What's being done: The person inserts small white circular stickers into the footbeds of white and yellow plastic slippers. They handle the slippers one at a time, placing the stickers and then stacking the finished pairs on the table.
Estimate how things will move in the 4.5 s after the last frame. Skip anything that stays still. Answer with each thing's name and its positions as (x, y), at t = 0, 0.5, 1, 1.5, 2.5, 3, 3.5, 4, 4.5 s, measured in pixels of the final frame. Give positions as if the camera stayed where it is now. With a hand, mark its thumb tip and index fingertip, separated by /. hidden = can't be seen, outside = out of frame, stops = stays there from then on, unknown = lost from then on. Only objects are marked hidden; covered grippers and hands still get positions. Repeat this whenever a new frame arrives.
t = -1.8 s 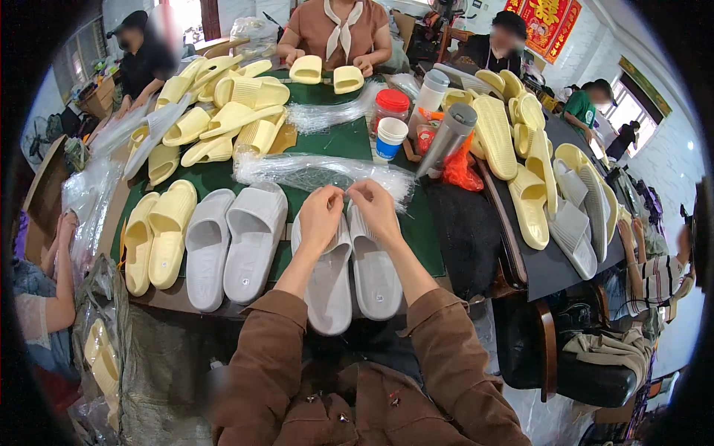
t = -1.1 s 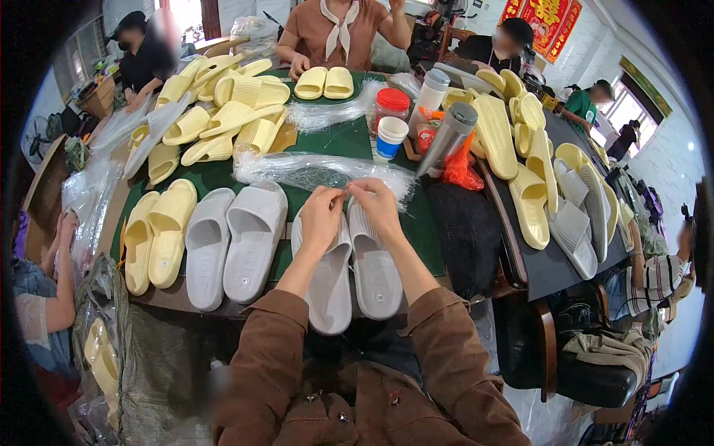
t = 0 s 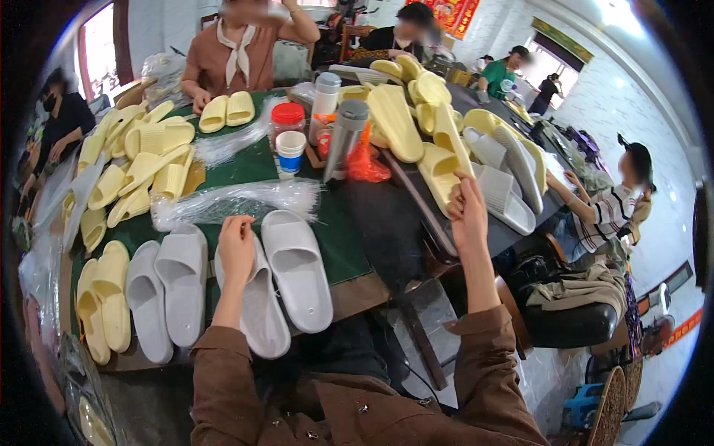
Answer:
light grey slipper: (261, 301) (261, 301) (261, 301) (261, 301) (261, 301) (261, 301) (252, 278) (185, 282) (79, 308)
light grey slipper: (297, 270) (297, 270) (297, 270) (297, 270) (297, 270) (297, 270) (304, 267) (248, 269) (110, 286)
light grey slipper: (503, 201) (501, 199) (500, 199) (486, 244) (473, 252) (476, 244) (501, 247) (489, 244) (418, 269)
light grey slipper: (486, 149) (486, 149) (490, 168) (480, 202) (480, 202) (480, 202) (480, 202) (473, 204) (385, 233)
left hand: (245, 225)/(248, 221) (246, 226)/(250, 223) (246, 226)/(250, 222) (247, 226)/(250, 222) (247, 226)/(250, 222) (240, 224)/(245, 215) (297, 284)/(284, 261) (223, 287)/(218, 267) (97, 296)/(91, 279)
right hand: (463, 180)/(453, 172) (493, 198)/(501, 204) (519, 211)/(511, 206) (496, 264)/(504, 266) (503, 249)/(492, 236) (493, 238)/(501, 218) (511, 229)/(510, 219) (486, 201)/(488, 183) (409, 239)/(405, 212)

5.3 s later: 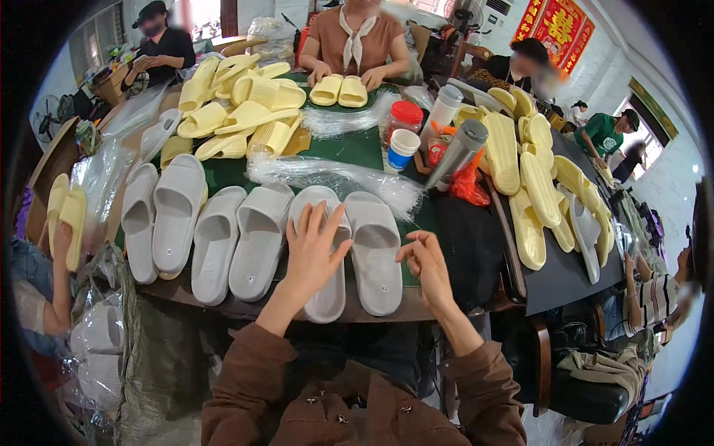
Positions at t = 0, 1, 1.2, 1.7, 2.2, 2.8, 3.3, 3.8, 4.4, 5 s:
thin clear plastic tie: hidden hidden hidden (409, 210) (409, 218) (358, 264) (395, 325) (381, 301) (360, 284) (356, 288)
left hand: (345, 244)/(341, 207) (353, 251)/(367, 228) (354, 251)/(365, 229) (353, 252)/(365, 229) (361, 251)/(363, 229) (295, 225)/(318, 220) (354, 308)/(371, 314) (366, 333)/(378, 330) (353, 305)/(361, 293) (342, 293)/(335, 289)
right hand: (417, 241)/(408, 237) (423, 221)/(422, 221) (417, 227)/(418, 227) (409, 212)/(410, 212) (413, 223)/(416, 221) (403, 306)/(407, 303) (449, 269)/(441, 270) (383, 268)/(374, 270) (368, 269)/(361, 264) (388, 269)/(381, 263)

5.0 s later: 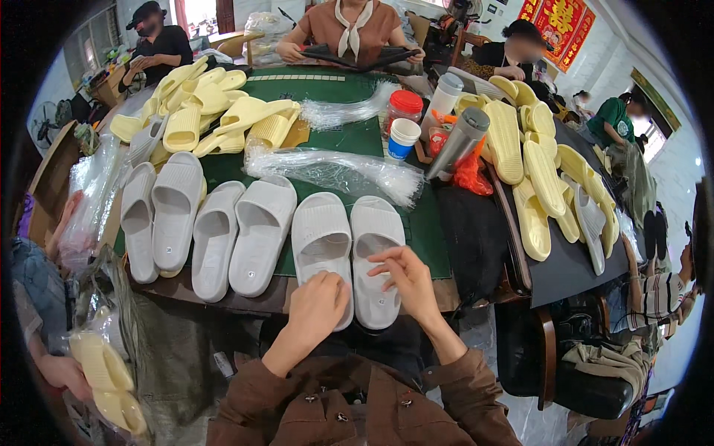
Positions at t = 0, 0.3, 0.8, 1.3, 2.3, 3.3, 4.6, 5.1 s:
light grey slipper: (322, 254) (322, 254) (322, 257) (323, 256) (333, 259) (331, 257) (335, 277) (335, 277)
light grey slipper: (377, 260) (377, 260) (376, 259) (378, 261) (386, 277) stops
thin clear plastic tie: (357, 281) (356, 275) hidden hidden (371, 209) (360, 210) (356, 194) (356, 195)
left hand: (343, 286)/(335, 283) (340, 278)/(327, 267) (363, 271)/(339, 241) (368, 268)/(343, 237) (370, 255)/(352, 253) (365, 263)/(347, 256) (351, 200)/(351, 198) (349, 194)/(349, 193)
right hand: (389, 261)/(382, 256) (387, 271)/(379, 263) (365, 258)/(366, 242) (359, 226)/(362, 200) (377, 189)/(379, 183) (358, 197)/(351, 197) (363, 194)/(358, 187) (365, 193)/(364, 190)

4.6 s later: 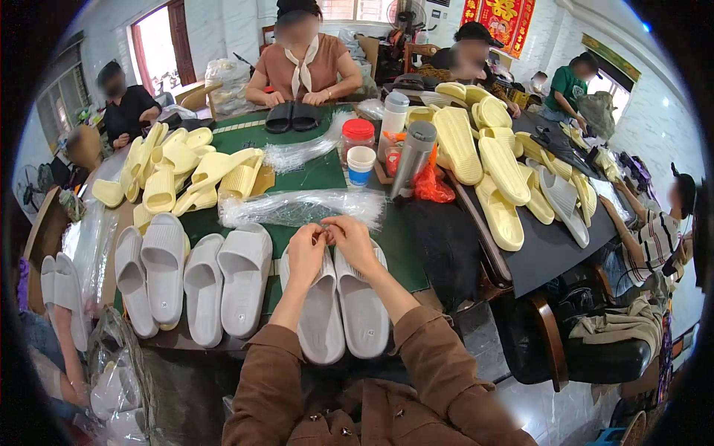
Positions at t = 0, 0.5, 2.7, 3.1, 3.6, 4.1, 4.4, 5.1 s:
yellow slipper: (504, 171) (504, 171) (504, 171) (504, 171) (542, 180) (567, 202) (553, 240) (541, 244)
right hand: (331, 226)/(326, 220) (332, 225)/(331, 222) (421, 218)/(419, 219) (513, 210)/(530, 185) (566, 213)/(557, 215) (583, 239)/(576, 241) (559, 270)/(564, 264) (538, 219)/(546, 228)

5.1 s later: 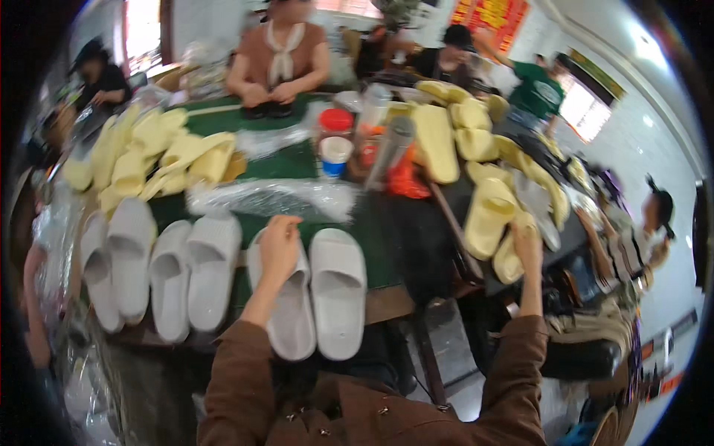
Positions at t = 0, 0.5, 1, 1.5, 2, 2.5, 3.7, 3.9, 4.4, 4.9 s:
light grey slipper: (287, 301) (287, 301) (286, 281) (117, 249) (121, 267) (127, 276) stops
light grey slipper: (338, 292) (338, 292) (340, 287) (168, 244) (167, 259) stops
yellow slipper: (489, 217) (497, 218) (498, 215) (495, 217) (483, 228) (301, 258) (281, 279) stops
yellow slipper: (515, 245) (519, 241) (519, 239) (518, 243) (505, 227) (345, 253) (333, 278) stops
left hand: (292, 227)/(296, 221) (295, 261)/(300, 244) (330, 292)/(321, 268) (155, 252)/(145, 233) (152, 270)/(141, 252) (160, 288)/(144, 268) (309, 259)/(315, 235) (310, 259)/(315, 235) (315, 267)/(320, 243) (314, 268)/(320, 245)
right hand: (513, 221)/(521, 231) (519, 213)/(524, 224) (520, 212)/(525, 225) (519, 213)/(523, 223) (506, 218)/(504, 227) (324, 239)/(334, 245) (430, 74)/(403, 56) (417, 132)/(406, 121) (354, 216)/(349, 216) (348, 218)/(346, 214)

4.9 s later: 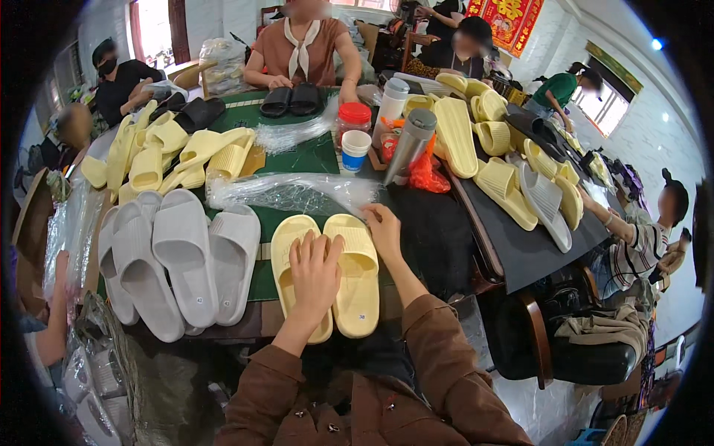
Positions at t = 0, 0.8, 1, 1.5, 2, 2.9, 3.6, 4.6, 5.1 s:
thin clear plastic tie: (361, 209) (326, 230) (323, 273) (334, 307) (336, 297) (337, 313) hidden hidden (336, 228)
left hand: (332, 262)/(338, 239) (316, 244)/(317, 221) (307, 240)/(316, 226) (300, 280)/(315, 276) (329, 324)/(344, 318) (302, 300)/(306, 284) (342, 289)/(311, 254) (338, 267)/(319, 259) (344, 266)/(325, 260)
right hand: (367, 212)/(364, 209) (351, 241)/(344, 235) (341, 304)/(333, 304) (363, 328)/(356, 331) (338, 276)/(330, 274) (362, 279)/(355, 275) (336, 258)/(334, 255) (339, 260)/(335, 256) (350, 206)/(347, 204)

